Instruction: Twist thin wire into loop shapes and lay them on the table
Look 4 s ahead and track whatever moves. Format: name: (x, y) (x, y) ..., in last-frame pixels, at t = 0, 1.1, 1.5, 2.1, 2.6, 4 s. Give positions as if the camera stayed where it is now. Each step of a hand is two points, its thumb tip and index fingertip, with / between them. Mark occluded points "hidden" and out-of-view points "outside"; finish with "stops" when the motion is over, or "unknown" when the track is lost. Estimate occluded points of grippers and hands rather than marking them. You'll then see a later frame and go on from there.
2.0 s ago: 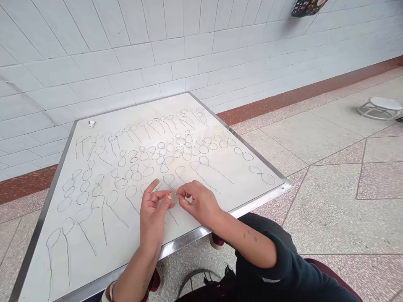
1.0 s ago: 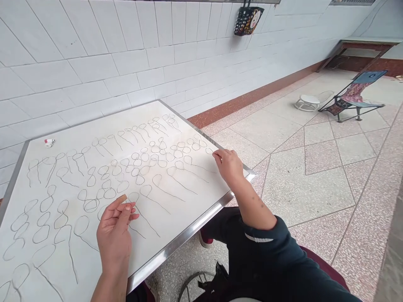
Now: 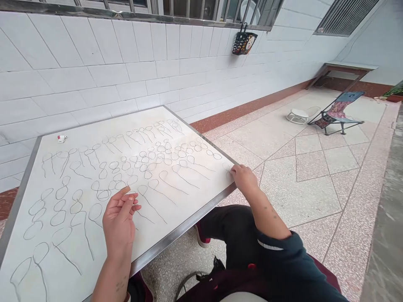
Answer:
short thin wire piece: (132, 195) (146, 201) (146, 201) (145, 202) (145, 201) (154, 196)
left hand: (133, 196)/(128, 188) (144, 202)/(135, 192) (143, 203)/(136, 193) (141, 204)/(134, 193) (142, 203)/(131, 191) (153, 200)/(143, 187)
right hand: (232, 171)/(231, 173) (150, 198)/(150, 202) (149, 200)/(150, 202) (148, 201)/(148, 201) (149, 193)/(150, 196) (154, 201)/(155, 200)

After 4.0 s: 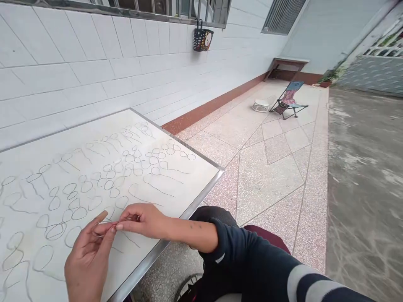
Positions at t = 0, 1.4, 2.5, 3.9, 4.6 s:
short thin wire piece: (115, 226) (91, 237) (91, 238) (116, 236) (119, 242)
left hand: (115, 230)/(101, 216) (88, 239)/(80, 223) (84, 240)/(74, 228) (112, 232)/(108, 219) (114, 240)/(109, 220)
right hand: (113, 233)/(119, 229) (107, 257)/(114, 248) (121, 218)/(141, 231) (121, 239)/(121, 239) (122, 243)/(127, 236)

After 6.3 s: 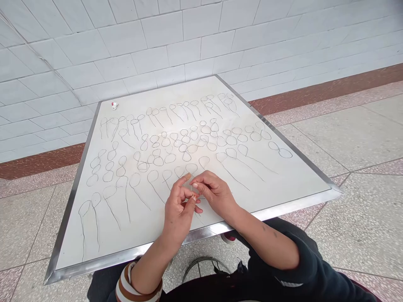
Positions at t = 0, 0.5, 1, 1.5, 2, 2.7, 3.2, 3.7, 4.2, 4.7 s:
short thin wire piece: (195, 192) (193, 190) (191, 188) (189, 188) (190, 184) (189, 190) (188, 190) (191, 192) stops
left hand: (197, 195)/(188, 176) (194, 193)/(185, 174) (188, 188)/(177, 171) (187, 188)/(179, 174) (183, 187)/(177, 174) (187, 188)/(179, 175) (186, 190)/(179, 175) (189, 192)/(182, 177) (191, 193)/(184, 179) (192, 193)/(184, 179)

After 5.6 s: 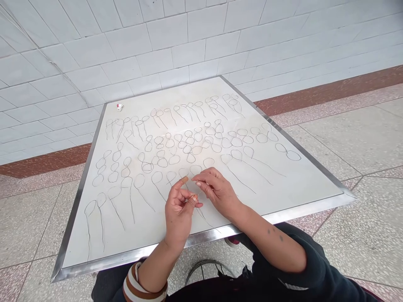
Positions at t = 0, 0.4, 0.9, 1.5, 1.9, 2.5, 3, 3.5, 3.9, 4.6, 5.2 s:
short thin wire piece: (195, 195) (198, 197) (185, 195) (186, 192) (183, 190) (170, 183) (183, 187) (181, 187) (168, 183) (165, 182) (197, 191)
left hand: (195, 195)/(187, 179) (199, 197)/(188, 179) (182, 189)/(169, 176) (183, 187)/(175, 173) (179, 188)/(169, 175) (164, 182)/(154, 172) (179, 186)/(169, 176) (177, 185)/(168, 175) (162, 182)/(153, 172) (163, 180)/(153, 168) (198, 192)/(188, 173)
right hand: (200, 183)/(192, 183) (196, 184)/(192, 186) (186, 200)/(190, 198) (191, 197)/(189, 188) (190, 197)/(187, 199) (191, 202)/(183, 198) (184, 191)/(189, 194) (187, 189)/(188, 198) (186, 198)/(186, 204) (200, 202)/(195, 204) (199, 183)/(199, 187)

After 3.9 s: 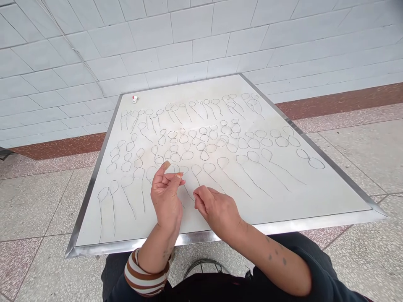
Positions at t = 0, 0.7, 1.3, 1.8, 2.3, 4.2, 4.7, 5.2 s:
short thin wire piece: (183, 176) (181, 175) (213, 187) (216, 185) (245, 159) (231, 176) (222, 174) (225, 171)
left hand: (178, 174)/(168, 164) (179, 173)/(169, 159) (214, 188)/(204, 168) (217, 191)/(206, 168) (226, 200)/(215, 177) unknown
right hand: (199, 194)/(198, 199) (214, 199)/(208, 200) (216, 180)/(215, 184) (216, 180)/(217, 180) (246, 156)/(246, 156) (226, 176)/(223, 176) stops

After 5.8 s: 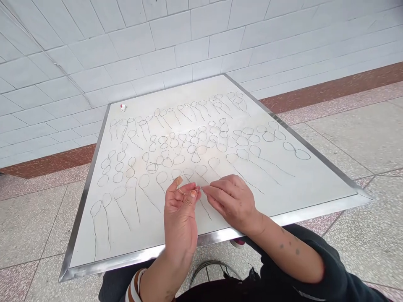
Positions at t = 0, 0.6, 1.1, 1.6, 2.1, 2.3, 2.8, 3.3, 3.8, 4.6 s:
short thin wire piece: (198, 189) (196, 190) (197, 190) (200, 187) (204, 190) (212, 186) (283, 147) (274, 147) hidden hidden
left hand: (192, 190)/(180, 178) (192, 188)/(177, 174) (193, 188)/(178, 175) (197, 189)/(178, 169) (207, 193)/(189, 171) (213, 196)/(196, 174) (221, 206)/(216, 191) (252, 259)/(239, 234) (210, 262)/(196, 240) (209, 283)/(196, 255)
right hand: (211, 191)/(202, 192) (203, 192)/(199, 192) (205, 194)/(200, 197) (204, 188)/(201, 188) (207, 184)/(207, 189) (211, 178)/(209, 182) (283, 146)/(283, 152) (276, 146)/(275, 148) (326, 156)/(315, 153) (340, 163)/(333, 162)

